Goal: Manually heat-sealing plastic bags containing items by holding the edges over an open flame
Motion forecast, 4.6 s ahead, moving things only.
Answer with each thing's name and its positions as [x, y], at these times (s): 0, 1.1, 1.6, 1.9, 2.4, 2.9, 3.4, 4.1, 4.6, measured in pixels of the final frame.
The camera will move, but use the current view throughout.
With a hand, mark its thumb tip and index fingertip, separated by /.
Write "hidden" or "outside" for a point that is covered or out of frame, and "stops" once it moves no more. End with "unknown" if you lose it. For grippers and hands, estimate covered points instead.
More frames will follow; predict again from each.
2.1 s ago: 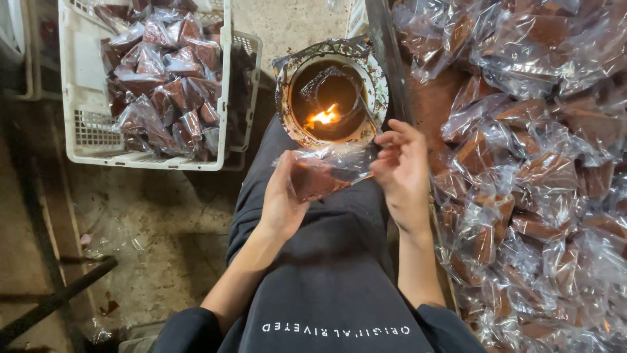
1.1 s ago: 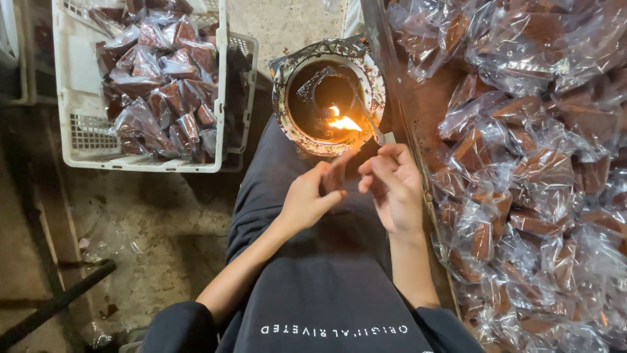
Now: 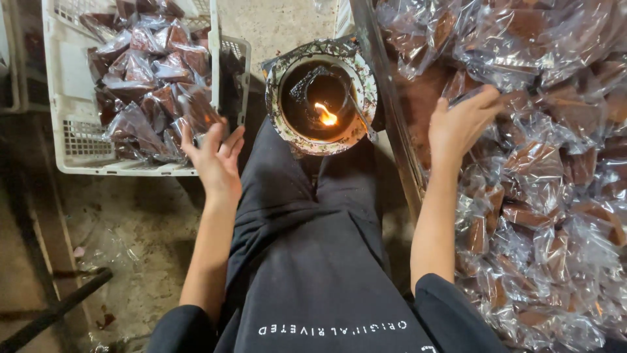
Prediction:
clear bag with brown wedge: [468, 100] [330, 172] [300, 170] [317, 167] [320, 161] hidden hidden hidden hidden
clear bag with brown wedge: [466, 150] [466, 150] [466, 150] [466, 150] [466, 150] [469, 147] [462, 147] [361, 185] [332, 185]
left hand: [216, 127]/[185, 126] [312, 161]/[313, 161] [272, 136]/[270, 151] [293, 145]/[298, 159] [304, 146]/[310, 147] [253, 136]/[262, 134] [314, 159]/[309, 147] [341, 174]/[339, 174] [324, 164]/[311, 174]
right hand: [441, 101]/[482, 88] [389, 153]/[405, 135] [328, 199]/[329, 189] [326, 148]/[328, 163] [320, 165]/[328, 169] [452, 151]/[479, 148] [435, 153]/[461, 143] [416, 153]/[400, 176] [345, 189]/[347, 198]

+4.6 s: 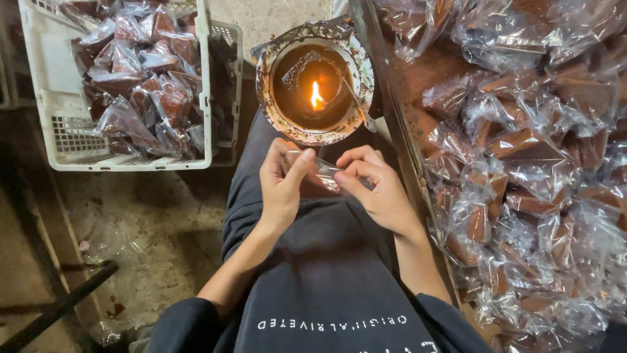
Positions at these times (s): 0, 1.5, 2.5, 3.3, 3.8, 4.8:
clear bag with brown wedge: [447, 97] [447, 97] [339, 162] [338, 164] [315, 167] [318, 147]
left hand: [314, 153]/[301, 164] [317, 184]/[331, 152] [347, 175]/[339, 154] [324, 166]/[320, 142] [314, 153]/[303, 161] [337, 181]/[324, 173]
right hand: [337, 178]/[339, 187] [340, 159]/[348, 160] [354, 176]/[390, 117] [430, 134]/[421, 106] [330, 171]/[336, 179] [410, 139]/[394, 143]

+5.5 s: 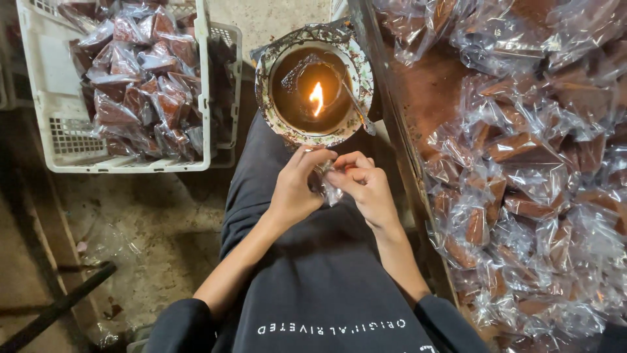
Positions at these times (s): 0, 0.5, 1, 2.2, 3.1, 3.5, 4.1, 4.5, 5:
clear bag with flat brown slab: [584, 100] [584, 100] [565, 101] [559, 109] stops
clear bag with brown wedge: hidden hidden hidden [364, 164] [336, 163] [339, 172] [311, 174] [311, 181] [326, 153]
left hand: [329, 180]/[337, 155] [192, 96]/[159, 89] [245, 143]/[231, 130] [362, 174]/[354, 149] [318, 155]/[320, 146] [327, 161]/[327, 158] [298, 143]/[288, 154] [294, 145]/[294, 153] [343, 188]/[329, 178]
right hand: [325, 177]/[333, 192] [582, 137]/[597, 144] [543, 138]/[565, 136] [403, 168]/[427, 147] [397, 166]/[387, 163] [384, 163]/[422, 126] [340, 188]/[344, 205] [326, 188]/[323, 177] [407, 148]/[395, 149]

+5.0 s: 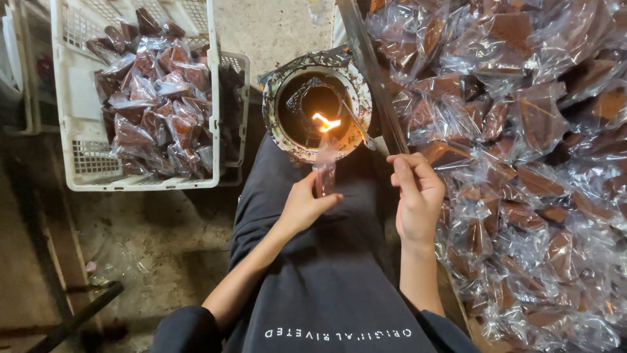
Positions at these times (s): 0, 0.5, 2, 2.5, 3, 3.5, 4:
clear bag with brown wedge: [444, 154] [444, 154] [339, 174] [333, 193] [339, 194] [314, 188] [336, 188]
left hand: [342, 201]/[328, 192] [347, 200]/[337, 194] [329, 168]/[327, 155] [313, 174]/[335, 158] [322, 176]/[331, 173] [294, 156]/[289, 176] [339, 209]/[335, 186]
right hand: [398, 160]/[387, 161] [338, 167]/[342, 159] [337, 213]/[365, 202] [338, 194]/[334, 193] [359, 163]/[362, 184] [338, 190]/[346, 209] [364, 171]/[373, 160]

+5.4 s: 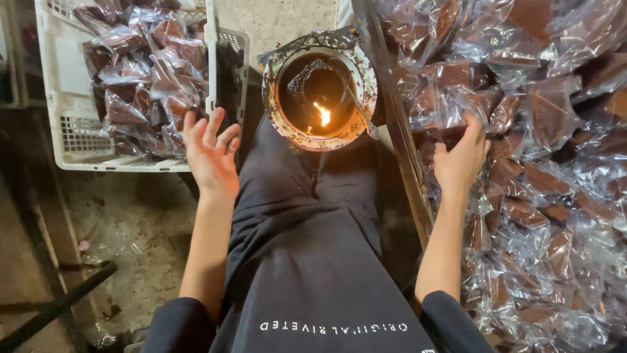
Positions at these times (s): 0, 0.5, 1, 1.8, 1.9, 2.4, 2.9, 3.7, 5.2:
clear bag with brown wedge: [451, 132] [448, 135] [344, 154] [326, 166] [315, 173] [327, 177] [316, 148] [151, 71] hidden
clear bag with brown wedge: hidden hidden [464, 110] [464, 110] [464, 110] [464, 110] [464, 110] [458, 105] [304, 176]
left hand: [202, 124]/[189, 114] [317, 147]/[304, 125] [358, 175]/[339, 152] [310, 156]/[298, 156] [317, 163]/[300, 164] [352, 204]/[336, 158] [332, 158]/[330, 161] [183, 120]/[174, 110] [282, 144]/[272, 150]
right hand: [438, 146]/[466, 117] [456, 138]/[465, 145] [377, 190]/[398, 130] [388, 149]/[394, 132] [337, 178]/[358, 133] [338, 176]/[349, 169] [367, 156]/[372, 151] [449, 118]/[467, 90] [339, 180]/[340, 192]

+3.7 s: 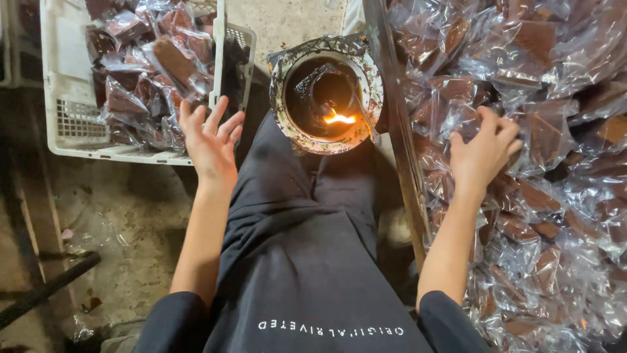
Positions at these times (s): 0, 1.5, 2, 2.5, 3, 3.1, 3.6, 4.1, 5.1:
clear bag with brown wedge: [468, 126] [323, 184] [329, 154] [341, 185] [221, 110] [174, 79] hidden hidden hidden
clear bag with brown wedge: [455, 89] [455, 89] [455, 89] [455, 89] [464, 90] [462, 93] [405, 180] [351, 172] [320, 167]
left hand: [198, 114]/[186, 101] [299, 149]/[287, 153] [343, 177]/[336, 172] [345, 207]/[340, 179] [246, 125]/[200, 86] [212, 102]/[149, 83] [373, 195]/[364, 142] [327, 149]/[322, 153] [301, 160]/[293, 161]
right hand: [457, 137]/[477, 111] [349, 188]/[349, 200] [417, 169]/[425, 160] [346, 177]/[349, 189] [454, 98]/[469, 81] [451, 101]/[470, 75] [400, 169]/[394, 162] [409, 158]/[419, 142] [333, 142]/[333, 163]

